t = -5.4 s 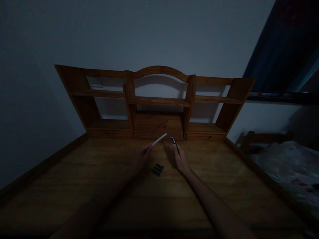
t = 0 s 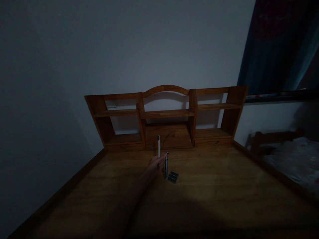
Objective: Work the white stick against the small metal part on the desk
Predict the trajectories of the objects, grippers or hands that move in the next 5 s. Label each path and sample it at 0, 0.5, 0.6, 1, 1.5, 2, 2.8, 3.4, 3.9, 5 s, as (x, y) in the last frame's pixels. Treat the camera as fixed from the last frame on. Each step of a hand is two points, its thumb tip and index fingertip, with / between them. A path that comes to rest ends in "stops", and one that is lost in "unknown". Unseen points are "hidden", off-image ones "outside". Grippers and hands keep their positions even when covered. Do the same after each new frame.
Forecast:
white stick-like brush: (159, 149) (158, 148) (159, 148) (158, 147) (158, 149) (172, 151) (165, 148) (171, 148) stops
metal razor handle with dark grip: (166, 166) (165, 163) (167, 163) (167, 159) (172, 159) (182, 153) (186, 149) stops
left hand: (166, 155)/(163, 159) (165, 152)/(162, 158) (165, 152)/(163, 158) (164, 150)/(163, 158) (167, 153)/(168, 156) (170, 156)/(172, 157) (164, 153)/(163, 150) (168, 156)/(169, 150) stops

